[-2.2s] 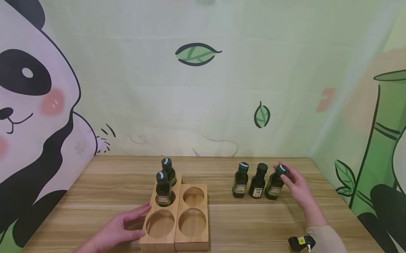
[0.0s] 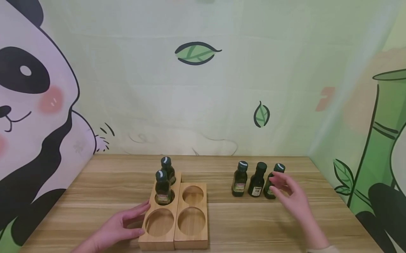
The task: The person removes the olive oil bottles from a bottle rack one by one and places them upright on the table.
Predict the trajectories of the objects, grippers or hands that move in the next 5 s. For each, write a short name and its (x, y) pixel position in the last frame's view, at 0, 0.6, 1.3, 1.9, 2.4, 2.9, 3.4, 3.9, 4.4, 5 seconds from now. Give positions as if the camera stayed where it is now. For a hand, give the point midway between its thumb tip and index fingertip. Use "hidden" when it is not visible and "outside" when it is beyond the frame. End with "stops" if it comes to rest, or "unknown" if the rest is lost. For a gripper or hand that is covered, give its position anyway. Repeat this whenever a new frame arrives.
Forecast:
right hand: (263, 176) (246, 181) (227, 183) (207, 182) (192, 179) (179, 174) (167, 169) (161, 172) stops

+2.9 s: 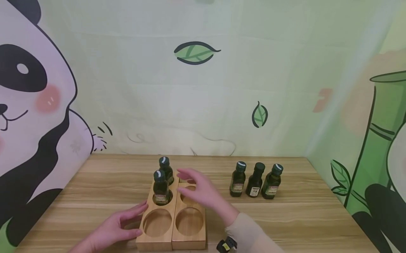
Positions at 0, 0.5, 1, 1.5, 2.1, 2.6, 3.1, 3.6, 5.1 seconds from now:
small dark green olive oil bottle: (160, 188) (160, 188) (160, 188) (160, 188) (160, 187) (163, 183) (170, 179) (181, 177) (224, 188)
right hand: (177, 174) (165, 169) (159, 172) (159, 171) (159, 171) (162, 165) (170, 162) (181, 160) (221, 170)

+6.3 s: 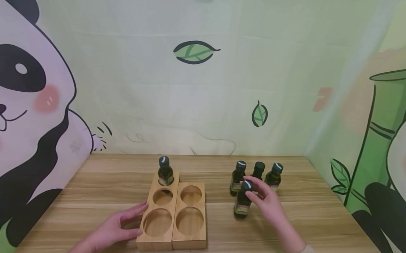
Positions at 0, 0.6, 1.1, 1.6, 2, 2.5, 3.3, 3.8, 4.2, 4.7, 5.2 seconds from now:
right hand: (239, 180) (239, 181) (239, 182) (241, 179) (237, 174) (214, 176) (184, 174) (177, 166) (173, 160) (170, 157) (168, 157)

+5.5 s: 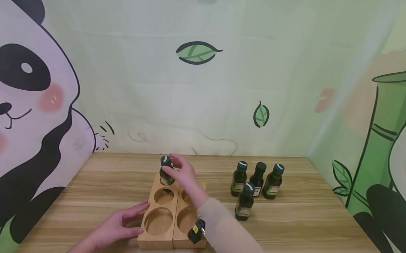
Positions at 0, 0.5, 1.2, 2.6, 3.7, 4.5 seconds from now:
small dark green olive oil bottle: (166, 171) (166, 171) (167, 171) (180, 170) (216, 184) (246, 192)
right hand: (167, 157) (165, 157) (166, 157) (181, 154) (215, 164) (244, 169)

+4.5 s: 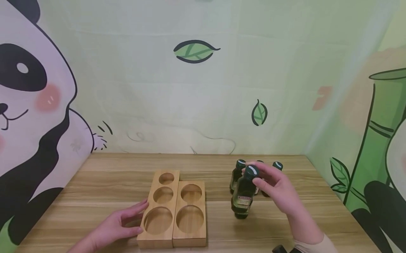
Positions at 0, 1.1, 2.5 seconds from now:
small dark green olive oil bottle: (245, 190) (270, 191) (265, 199)
right hand: (243, 168) (268, 171) (260, 180)

